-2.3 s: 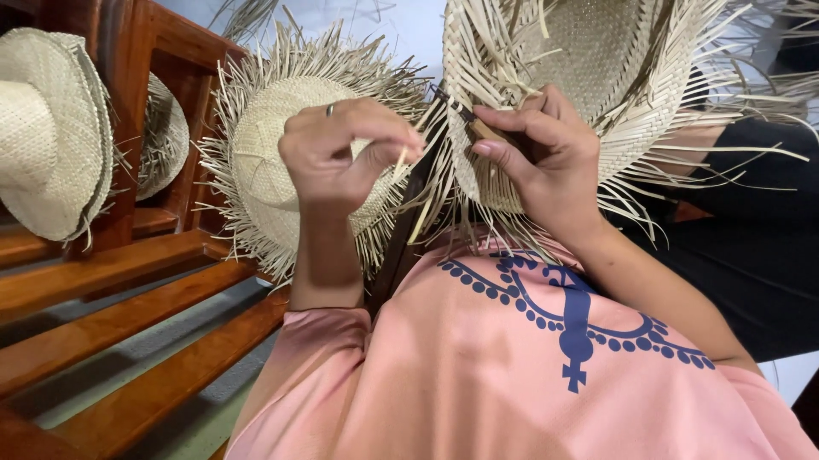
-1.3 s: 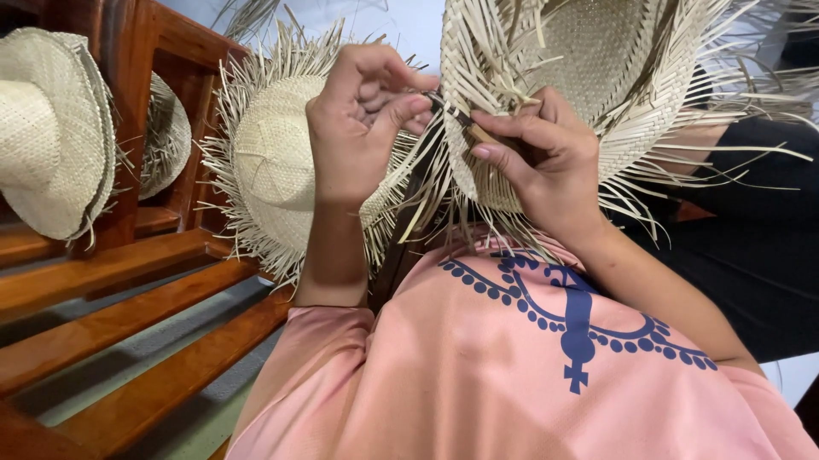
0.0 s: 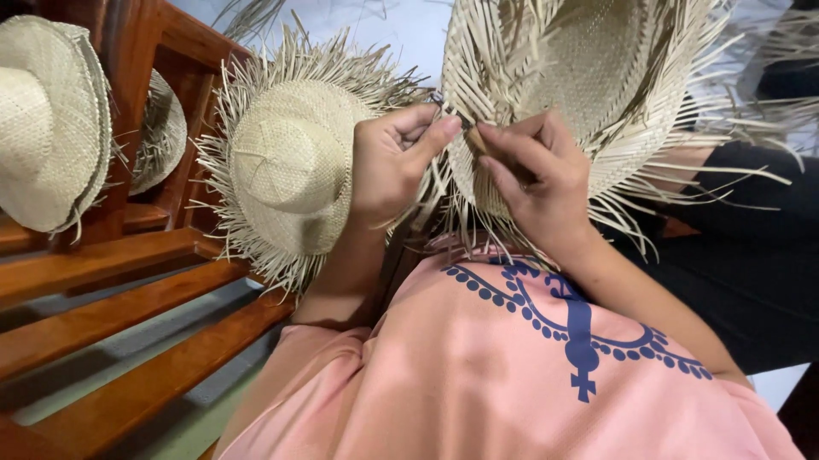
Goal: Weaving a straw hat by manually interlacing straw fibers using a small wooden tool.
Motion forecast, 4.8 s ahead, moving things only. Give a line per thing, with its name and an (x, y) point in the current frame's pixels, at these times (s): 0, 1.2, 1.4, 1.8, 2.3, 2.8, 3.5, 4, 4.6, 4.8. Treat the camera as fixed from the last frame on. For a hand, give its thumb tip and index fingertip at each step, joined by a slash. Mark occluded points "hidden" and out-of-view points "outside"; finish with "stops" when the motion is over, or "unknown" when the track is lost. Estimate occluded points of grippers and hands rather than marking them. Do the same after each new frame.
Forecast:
unfinished straw hat with loose fibers: (566, 83) (565, 85) (570, 83) (573, 83) (550, 97) (539, 102) (566, 81) (558, 90) (569, 93) (571, 93)
wooden-handled hook tool: (476, 135) (534, 185) (539, 179) (577, 184) (608, 57) (604, 44) (558, 136) (566, 126) (515, 158) (519, 154)
left hand: (462, 119)/(463, 125) (445, 105)/(456, 100) (460, 111)/(466, 94) (464, 122)/(472, 114) (458, 133)/(463, 127) (459, 132)/(468, 124) (453, 122)/(463, 112) (457, 127)/(468, 126) stops
right hand: (482, 154)/(479, 125) (542, 205)/(535, 164) (536, 203)/(534, 158) (545, 181)/(557, 185) (538, 59)/(545, 49) (535, 32)/(537, 55) (500, 133)/(555, 164) (542, 139)/(580, 56) (535, 178)/(527, 147) (544, 176)/(527, 147)

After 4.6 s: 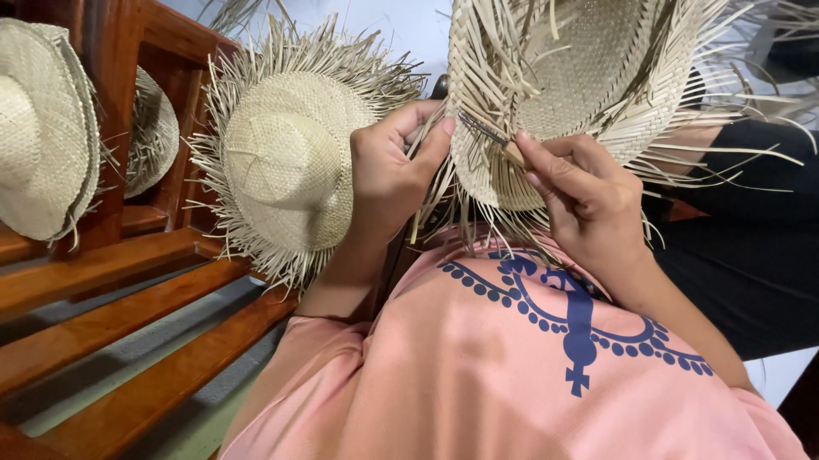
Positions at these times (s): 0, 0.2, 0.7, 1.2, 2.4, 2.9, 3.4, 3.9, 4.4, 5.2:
wooden-handled hook tool: (511, 149) (514, 146) (514, 146) (508, 143) (504, 123) (493, 125) (493, 128) (492, 133) (491, 132) (486, 137)
left hand: (449, 122)/(458, 113) (451, 123)/(459, 112) (457, 119)/(468, 118) (455, 119)/(467, 116) (407, 82)/(426, 63) (405, 123)/(434, 143) (443, 97)/(428, 49) (445, 91)/(417, 58) (414, 71)/(422, 69) (448, 109)/(450, 97)
right hand: (532, 170)/(522, 139) (541, 167)/(523, 138) (525, 162)/(517, 137) (518, 163)/(513, 135) (509, 141)/(512, 112) (499, 141)/(498, 115) (502, 146)/(501, 116) (498, 149)/(497, 123) (493, 150)/(499, 119) (504, 149)/(487, 128)

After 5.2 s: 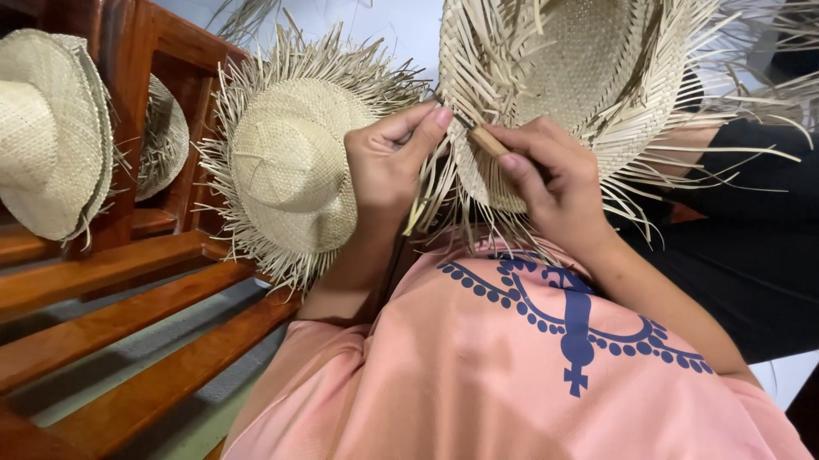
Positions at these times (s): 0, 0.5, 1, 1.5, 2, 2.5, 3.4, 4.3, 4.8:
unfinished straw hat with loose fibers: (561, 79) (557, 79) (559, 80) (559, 79) (559, 80) (549, 86) (536, 90) stops
wooden-handled hook tool: (484, 138) (524, 176) (519, 181) (521, 177) (540, 165) (633, 68) (597, 36) (605, 32) (627, 31)
left hand: (446, 111)/(449, 100) (445, 109)/(450, 96) (440, 102)/(450, 97) (446, 101)/(452, 106) (447, 112)/(453, 118) (442, 121)/(455, 126) (443, 124)/(456, 119) stops
right hand: (501, 149)/(484, 129) (548, 181)/(521, 157) (528, 193)/(508, 166) (512, 191)/(501, 177) (514, 174)/(539, 181) (567, 46)/(562, 45) (523, 53)/(522, 27) (526, 53)/(528, 40) (542, 50)/(543, 40)

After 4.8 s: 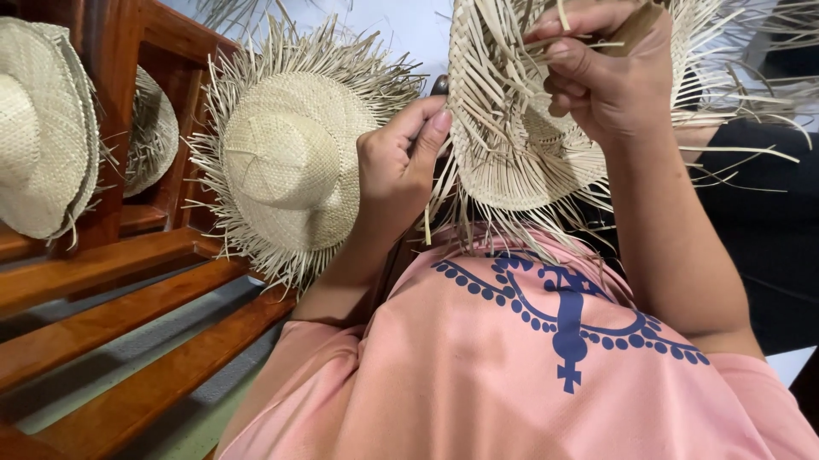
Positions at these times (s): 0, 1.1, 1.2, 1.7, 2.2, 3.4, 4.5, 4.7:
unfinished straw hat with loose fibers: (543, 87) (547, 84) (548, 83) (571, 76) (564, 80) (571, 81) stops
wooden-handled hook tool: (636, 26) (619, 12) (620, 9) (540, 134) (520, 151) (515, 138) (514, 136) (513, 150)
left hand: (446, 119)/(459, 110) (452, 122)/(462, 125) (446, 119)/(459, 118) (459, 122)/(468, 124) (454, 119)/(463, 121) (459, 115)/(467, 120) (469, 112)/(476, 119) (469, 111)/(477, 112)
right hand: (548, 45)/(548, 34) outside outside/(584, 31) (477, 133)/(502, 149) (527, 167)/(518, 117) (534, 160)/(525, 137) (520, 163)/(526, 133) (513, 177)/(519, 137)

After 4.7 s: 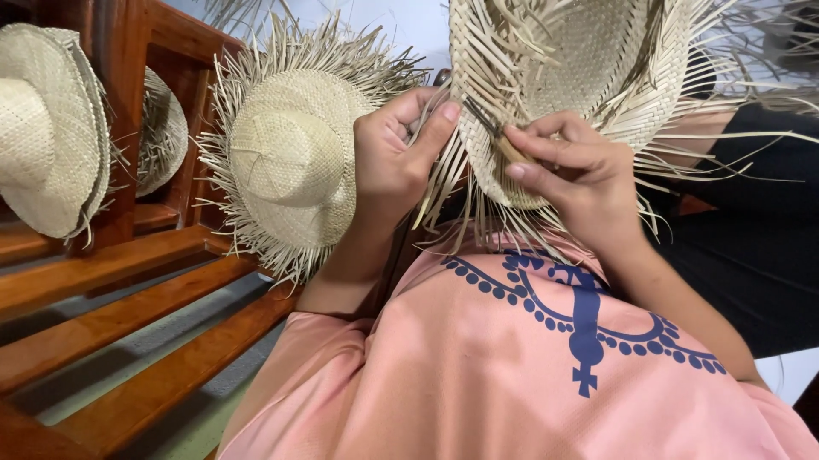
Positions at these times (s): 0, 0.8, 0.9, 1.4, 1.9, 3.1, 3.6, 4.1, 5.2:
wooden-handled hook tool: (507, 146) (505, 128) (502, 127) (493, 118) (490, 125) (483, 127) (480, 124) (472, 128) (500, 158)
left hand: (458, 108)/(467, 109) (458, 110)/(468, 108) (459, 113)/(469, 111) (453, 110)/(458, 128) (382, 87)/(420, 88) (437, 93)/(434, 91) (440, 87)/(437, 79) (389, 80)/(405, 99) (432, 110)/(434, 91)
right hand: (508, 173)/(512, 133) (513, 159)/(513, 131) (507, 159)/(514, 127) (494, 142)/(507, 110) (489, 145)/(498, 108) (481, 149)/(489, 115) (485, 140)/(493, 111) (476, 144)/(479, 118) (532, 181)/(504, 151)

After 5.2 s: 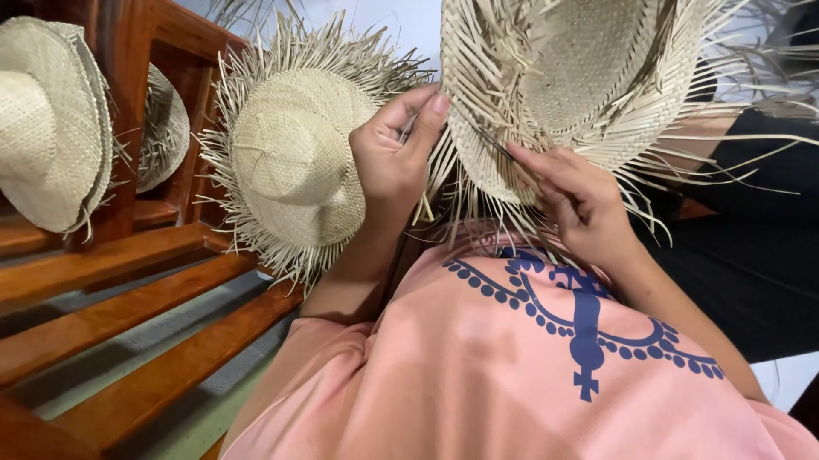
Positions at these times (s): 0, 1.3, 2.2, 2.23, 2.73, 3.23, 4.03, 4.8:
unfinished straw hat with loose fibers: (563, 74) (571, 72) (572, 73) (572, 72) (562, 78) (548, 83) (549, 80) (569, 77)
wooden-handled hook tool: (509, 156) (542, 118) (535, 116) (535, 115) (657, 20) (601, 26) hidden (544, 90)
left hand: (443, 106)/(444, 87) (449, 103)/(459, 97) (460, 112)/(463, 102) (461, 112)/(463, 102) (458, 117)/(464, 113) (457, 118)/(462, 111) (456, 117)/(465, 103) (455, 110)/(462, 99)
right hand: (541, 180)/(513, 149) (487, 124)/(504, 141) (479, 132)/(488, 135) (479, 133)/(488, 136) (580, 19)/(590, 19) (528, 37)/(542, 32) unknown

